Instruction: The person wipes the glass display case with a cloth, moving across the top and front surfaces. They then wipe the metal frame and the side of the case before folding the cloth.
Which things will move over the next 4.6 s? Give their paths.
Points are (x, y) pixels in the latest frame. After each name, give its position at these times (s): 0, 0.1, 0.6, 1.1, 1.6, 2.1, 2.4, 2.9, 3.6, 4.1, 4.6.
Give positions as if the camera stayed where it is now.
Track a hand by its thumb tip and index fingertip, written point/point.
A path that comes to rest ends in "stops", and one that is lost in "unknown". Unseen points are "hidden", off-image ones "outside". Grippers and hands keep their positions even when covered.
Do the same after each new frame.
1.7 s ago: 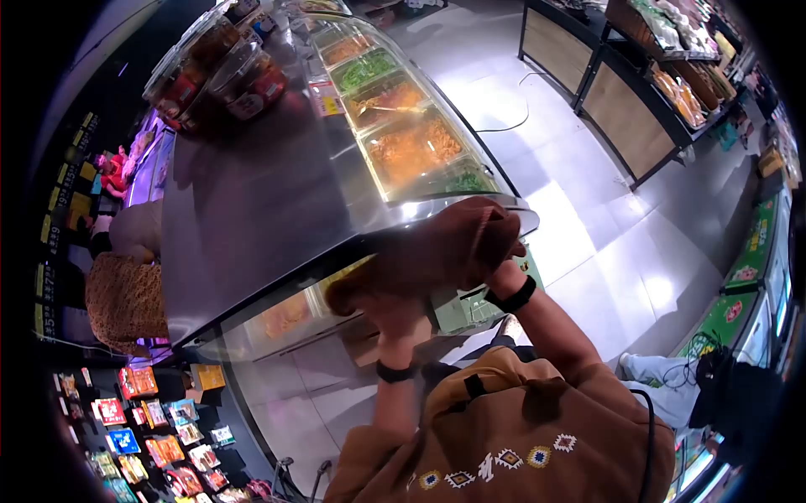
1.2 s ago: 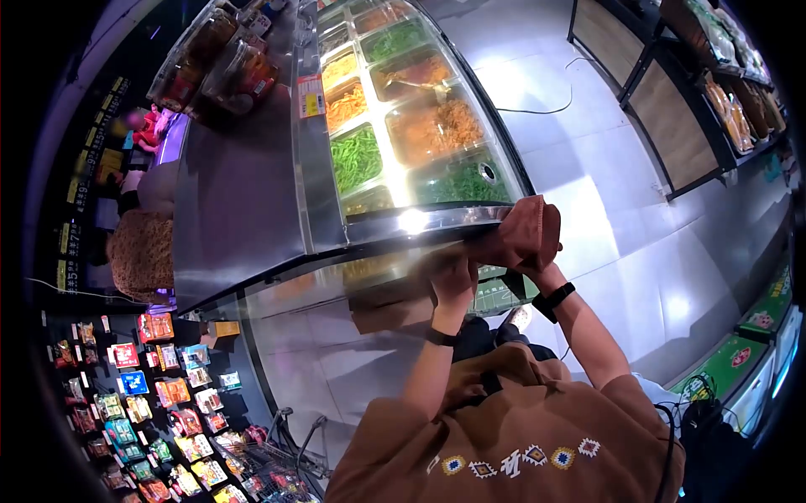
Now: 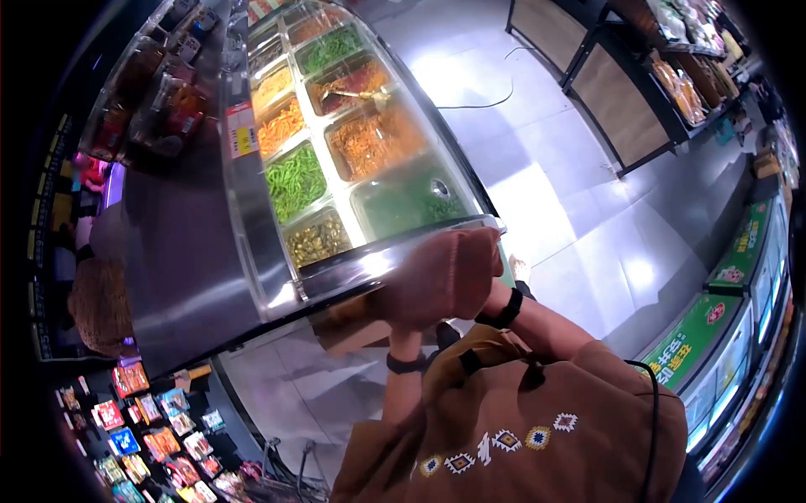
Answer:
brown cleaning cloth: (441, 277) (461, 267) (502, 240) (434, 250) (486, 241) (504, 231) (493, 224) (426, 138) (442, 164) (430, 162) (335, 103)
left hand: (421, 299)/(399, 285) (445, 282)/(423, 269) (498, 238)/(473, 239) (424, 272)/(383, 282) (467, 251)/(446, 250) (488, 244)/(472, 236) (500, 242)/(475, 248) (426, 171)/(392, 184) (473, 173)/(446, 179) (471, 174)/(448, 177) (360, 107)/(336, 119)
right hand: (420, 275)/(414, 276) (451, 263)/(448, 267) (503, 259)/(489, 249) (469, 279)/(437, 253) (489, 263)/(476, 242) (499, 243)/(496, 233) (505, 225)/(495, 227) (453, 114)/(412, 116) (447, 178)/(423, 168) (443, 178)/(408, 168) (354, 99)/(313, 90)

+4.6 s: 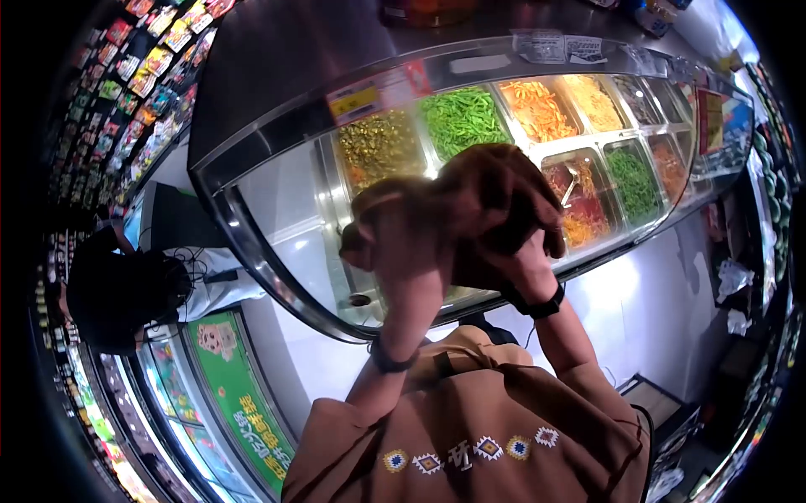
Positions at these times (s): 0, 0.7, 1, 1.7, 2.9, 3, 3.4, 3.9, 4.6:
brown cleaning cloth: (463, 207) (575, 163) (461, 211) (416, 276) (594, 184) (558, 202) (443, 287) (454, 289) (510, 198)
left hand: (451, 239)/(433, 210) (563, 179)/(553, 152) (440, 237)/(417, 211) (398, 305)/(379, 289) (593, 207)/(586, 193) (556, 227)/(542, 213) (432, 307)/(402, 302) (439, 289)/(395, 288) (488, 209)/(452, 194)
right hand: (471, 231)/(493, 179) (570, 169)/(571, 155) (493, 210)/(495, 189) (401, 306)/(391, 274) (587, 202)/(587, 182) (557, 214)/(557, 191) (465, 310)/(451, 278) (470, 301)/(443, 284) (527, 199)/(512, 156)

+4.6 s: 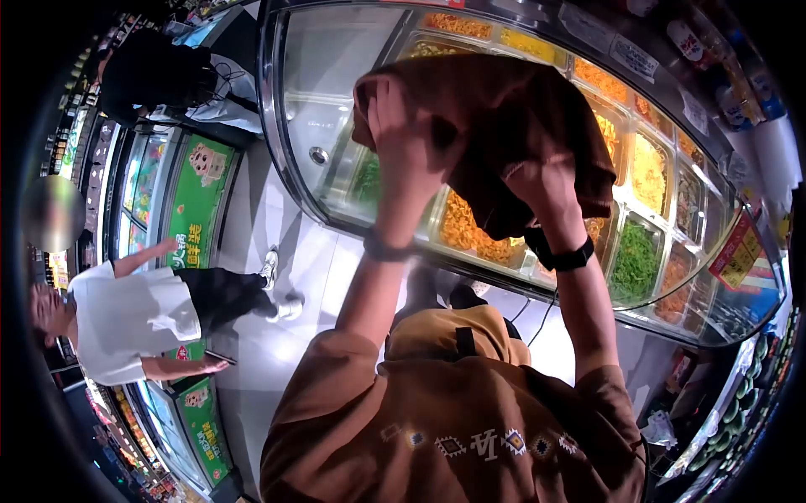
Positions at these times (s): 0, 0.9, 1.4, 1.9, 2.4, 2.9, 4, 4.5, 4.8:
brown cleaning cloth: (489, 132) (491, 254) (401, 129) (382, 75) (390, 199) (394, 239) (449, 78) (468, 232) (474, 267)
left hand: (466, 133)/(439, 97) (460, 260)/(446, 245) (373, 138)/(355, 106) (356, 78)/(331, 46) (359, 204)/(343, 187) (368, 227)/(365, 224) (413, 79)/(401, 39) (437, 227)/(408, 199) (447, 256)/(422, 237)
right hand: (505, 145)/(507, 93) (501, 277)/(499, 258) (435, 160)/(447, 118) (413, 89)/(414, 52) (405, 225)/(394, 198) (391, 249)/(400, 231) (451, 103)/(456, 57) (487, 253)/(480, 231) (487, 289)/(480, 272)

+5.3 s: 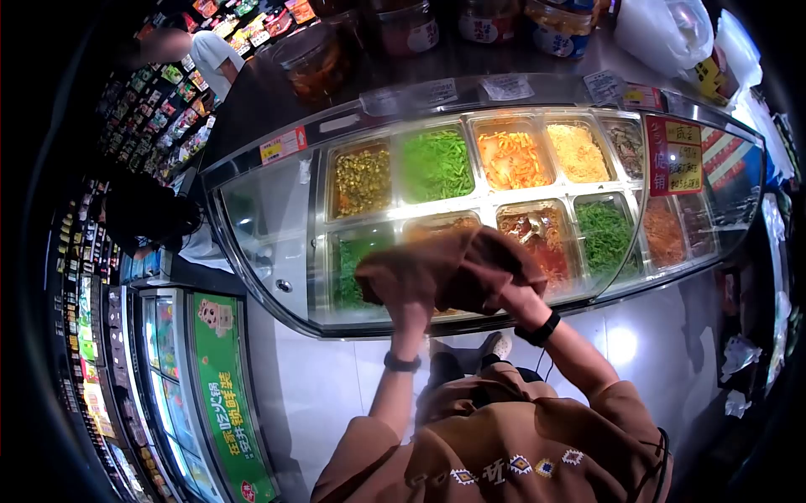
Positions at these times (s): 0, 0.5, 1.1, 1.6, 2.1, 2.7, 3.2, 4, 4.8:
brown cleaning cloth: (451, 267) (435, 180) (452, 304) (461, 317) (521, 200) (543, 212) (526, 305) (579, 235) (604, 204)
left hand: (424, 281)/(395, 263) (407, 184)/(391, 161) (429, 309)/(422, 298) (447, 327)/(438, 323) (497, 203)/(476, 181) (527, 215)/(509, 197) (516, 316)/(498, 306) (569, 250)/(560, 228) (589, 221)/(577, 192)
right hand: (475, 283)/(462, 263) (458, 186)/(451, 162) (469, 321)/(472, 303) (489, 327)/(488, 320) (561, 198)/(544, 173) (579, 213)/(572, 181) (548, 314)/(550, 312) (592, 251)/(608, 222) (615, 210)/(628, 186)

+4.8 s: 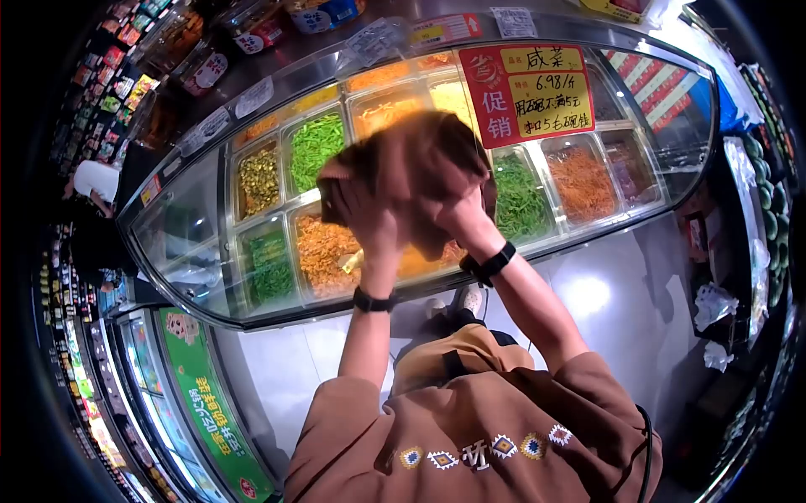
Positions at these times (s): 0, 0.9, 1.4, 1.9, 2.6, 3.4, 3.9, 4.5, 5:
brown cleaning cloth: (409, 174) (441, 281) (495, 212) (549, 199) (551, 249) (591, 208) (603, 211) (666, 103) (657, 141)
left hand: (404, 194)/(379, 166) (425, 295)/(423, 275) (501, 221)/(489, 183) (526, 202)/(501, 184) (546, 258)/(534, 234) (576, 220)/(567, 193) (602, 219)/(597, 203) (647, 98)/(638, 85) (651, 144)/(642, 122)
right hand: (418, 179)/(427, 146) (452, 289)/(447, 279) (514, 222)/(518, 206) (567, 205)/(565, 172) (569, 259)/(572, 250) (592, 218)/(605, 187) (608, 224)/(611, 198) (676, 95)/(673, 71) (662, 148)/(660, 120)

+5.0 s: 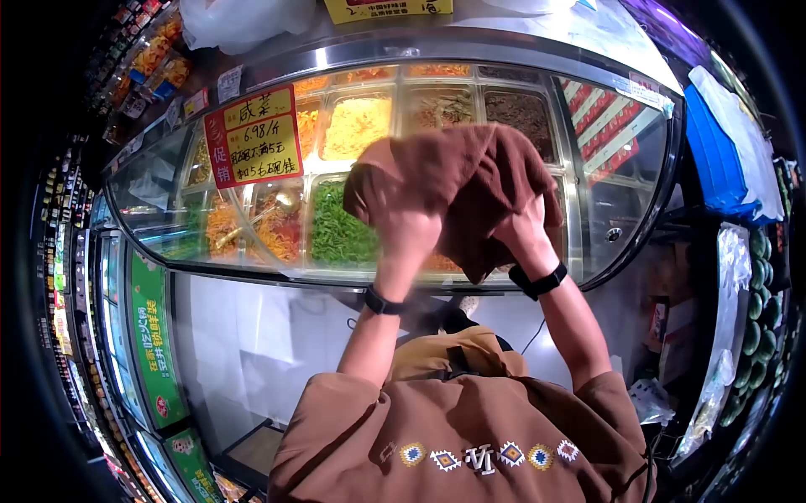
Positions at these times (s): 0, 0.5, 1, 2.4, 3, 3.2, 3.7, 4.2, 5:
brown cleaning cloth: (456, 191) (452, 281) (483, 257) (582, 241) (581, 270) (616, 240) (671, 144) (636, 243) (674, 208)
left hand: (438, 194)/(416, 162) (442, 283)/(438, 274) (483, 262)/(472, 236) (598, 245)/(593, 215) (584, 272)/(588, 254) (614, 248)/(618, 219) (675, 153)/(671, 131) (638, 248)/(627, 228) (670, 212)/(669, 199)
right hand: (480, 203)/(478, 160) (467, 295)/(474, 275) (491, 280)/(506, 251) (572, 255)/(586, 229) (580, 279)/(588, 260) (615, 255)/(625, 231) (667, 164)/(661, 136) (641, 259)/(637, 241) (678, 218)/(675, 210)

